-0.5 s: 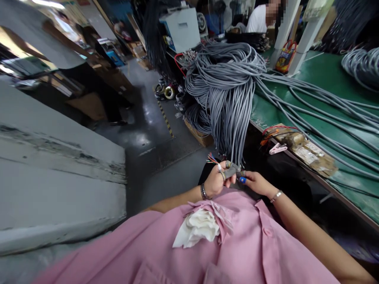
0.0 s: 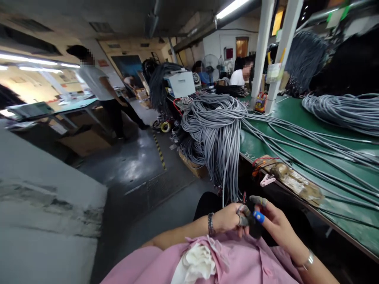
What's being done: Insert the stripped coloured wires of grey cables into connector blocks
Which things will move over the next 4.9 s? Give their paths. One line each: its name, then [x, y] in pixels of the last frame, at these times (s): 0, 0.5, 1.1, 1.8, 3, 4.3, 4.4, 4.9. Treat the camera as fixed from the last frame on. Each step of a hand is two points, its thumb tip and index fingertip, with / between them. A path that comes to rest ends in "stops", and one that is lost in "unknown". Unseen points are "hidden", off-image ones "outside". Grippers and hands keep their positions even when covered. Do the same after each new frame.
grey cable with stripped coloured wires: [224, 197] [228, 197] [224, 197] [227, 191] [228, 188] [232, 181] stops
left hand: [253, 225]/[251, 224] [263, 209]/[259, 213] [260, 213]/[256, 213] [253, 198]/[249, 204] [254, 198]/[248, 202] [261, 197]/[253, 200] [260, 195]/[253, 197] [260, 191]/[253, 193]
right hand: [255, 212]/[250, 203] [263, 205]/[263, 207] [260, 203]/[260, 204] [258, 202]/[260, 208] [263, 196]/[261, 200] [276, 177]/[265, 182] stops

